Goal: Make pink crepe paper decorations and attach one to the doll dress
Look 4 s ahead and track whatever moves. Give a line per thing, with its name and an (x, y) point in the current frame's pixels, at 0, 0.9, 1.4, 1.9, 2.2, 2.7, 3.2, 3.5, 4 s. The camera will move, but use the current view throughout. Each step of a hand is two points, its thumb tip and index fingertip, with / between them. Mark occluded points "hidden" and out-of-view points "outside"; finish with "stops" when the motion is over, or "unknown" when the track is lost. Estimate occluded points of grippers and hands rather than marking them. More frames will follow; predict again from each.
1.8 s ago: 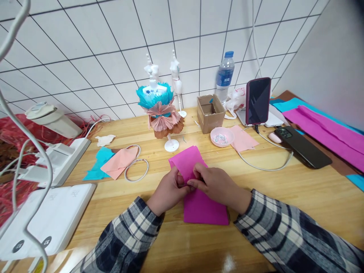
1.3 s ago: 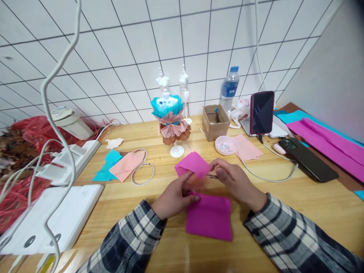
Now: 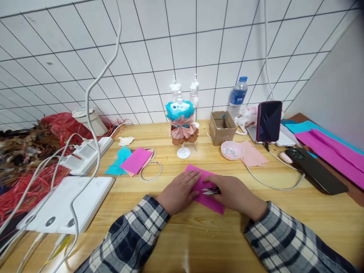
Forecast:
magenta crepe paper sheet: (204, 186) (207, 183) (186, 166) (189, 167) (186, 166) (189, 167) (189, 167) (188, 167) (190, 169)
small black thread snips: (212, 191) (226, 167) (214, 170) (204, 182) (203, 182) (204, 183) (203, 183) (204, 185) (205, 188)
left hand: (199, 192)/(203, 176) (199, 190)/(211, 192) (195, 176)/(192, 170) (198, 181)/(191, 180) (195, 178)/(189, 181) (199, 182)/(192, 184) (199, 182)/(195, 184) (199, 181)/(194, 185) (203, 185)/(198, 187)
right hand: (213, 194)/(207, 187) (213, 171)/(217, 168) (213, 168)/(211, 179) (204, 178)/(205, 192) (206, 178)/(205, 193) (204, 179)/(206, 193) stops

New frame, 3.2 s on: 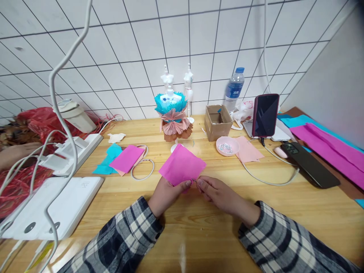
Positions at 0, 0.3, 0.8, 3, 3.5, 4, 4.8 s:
small black thread snips: (196, 181) (198, 184) (198, 187) (203, 189) (200, 193) (199, 194) hidden
right hand: (197, 179)/(201, 193) (198, 178)/(200, 193) (197, 179)/(200, 194) (201, 176)/(199, 199) (197, 182)/(200, 203) (196, 183)/(200, 199) (196, 183)/(200, 199)

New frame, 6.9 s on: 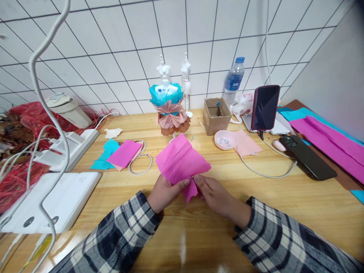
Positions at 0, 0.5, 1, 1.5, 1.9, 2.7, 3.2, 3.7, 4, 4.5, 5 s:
magenta crepe paper sheet: (183, 163) (183, 163) (182, 163) (182, 164) (183, 164) (185, 167) (186, 167) (187, 170) stops
left hand: (191, 180)/(189, 175) (192, 181)/(190, 175) (184, 175)/(186, 167) (190, 174)/(183, 156) (191, 175)/(183, 155) (185, 173)/(179, 154) (190, 175)/(172, 148) (188, 173)/(174, 149) (189, 174)/(174, 149) (189, 175)/(173, 149) (187, 172)/(175, 150)

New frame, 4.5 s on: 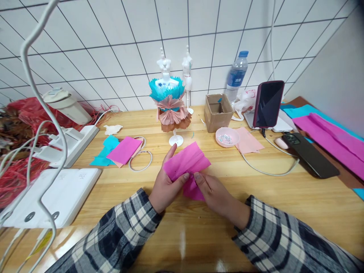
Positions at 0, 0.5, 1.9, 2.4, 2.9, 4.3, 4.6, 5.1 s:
magenta crepe paper sheet: (187, 167) (187, 168) (189, 168) (188, 169) (190, 173) (193, 177) stops
right hand: (194, 174)/(194, 188) (194, 173)/(195, 188) (194, 173)/(189, 186) (194, 173)/(190, 187) (194, 174)/(192, 189) (195, 172)/(191, 186) (194, 173)/(185, 183) (194, 173)/(185, 182)

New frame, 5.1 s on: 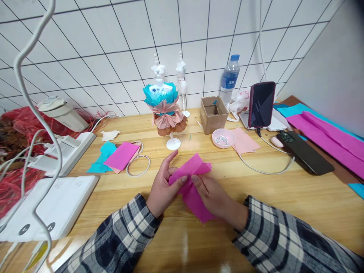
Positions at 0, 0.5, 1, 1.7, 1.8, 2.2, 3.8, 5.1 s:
magenta crepe paper sheet: (191, 182) (192, 186) (192, 186) (194, 191) (194, 191) (195, 192) (199, 174) (194, 185)
right hand: (192, 175)/(184, 186) (191, 176)/(182, 183) (191, 176)/(186, 188) (190, 176)/(190, 191) (191, 177)/(191, 192) (190, 177)/(191, 192) (201, 176)/(202, 169) (196, 181)/(195, 169)

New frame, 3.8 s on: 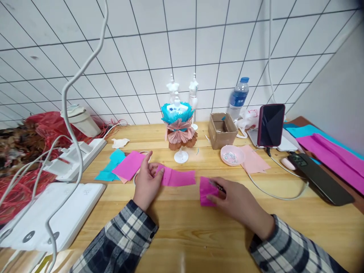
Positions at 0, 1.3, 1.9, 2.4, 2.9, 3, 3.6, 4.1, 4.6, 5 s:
magenta crepe paper sheet: (208, 192) (205, 205) (205, 214) (202, 204) (200, 190) (200, 191) (183, 178) (184, 179) (187, 181) (187, 180)
small black thread snips: (218, 187) (222, 189) (232, 174) (224, 170) (217, 188) (217, 188) (214, 180) (201, 193) stops
right hand: (210, 195)/(211, 187) (207, 201)/(206, 187) (216, 182)/(217, 169) (219, 175)/(216, 176) (206, 193)/(208, 191) (207, 193)/(208, 192) (217, 178)/(210, 191) (206, 193)/(204, 207) (204, 195)/(205, 209) (203, 195)/(206, 209)

